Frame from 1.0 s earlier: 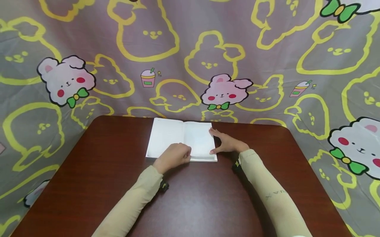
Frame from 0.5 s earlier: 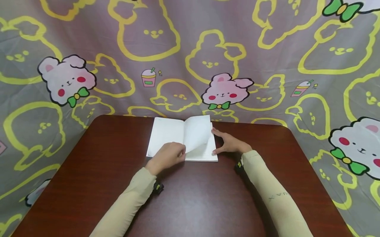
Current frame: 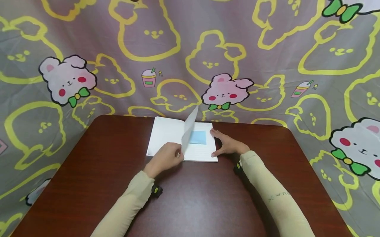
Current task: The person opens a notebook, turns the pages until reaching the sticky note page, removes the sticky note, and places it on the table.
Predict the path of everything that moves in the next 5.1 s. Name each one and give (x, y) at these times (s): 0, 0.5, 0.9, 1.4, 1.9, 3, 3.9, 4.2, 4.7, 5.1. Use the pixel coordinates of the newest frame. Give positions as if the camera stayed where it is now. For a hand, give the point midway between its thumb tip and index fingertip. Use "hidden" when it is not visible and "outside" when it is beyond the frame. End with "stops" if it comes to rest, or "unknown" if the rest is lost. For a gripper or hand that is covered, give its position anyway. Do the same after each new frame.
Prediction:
white notebook page: (189, 130) (185, 133) (180, 134) (173, 132) (169, 136) (168, 140) stops
left hand: (179, 155) (175, 145) (169, 139) (160, 143) (151, 152) (151, 155) (183, 136) stops

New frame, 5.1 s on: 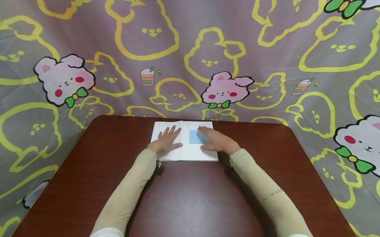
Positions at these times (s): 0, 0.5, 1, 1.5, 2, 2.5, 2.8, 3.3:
blue sticky note: (197, 136) (197, 136) (197, 136) (198, 136) (197, 136) (196, 135) (197, 133) (206, 125)
right hand: (199, 139) (194, 139) (195, 139) (194, 138) (195, 139) (195, 138) (196, 132) (207, 123)

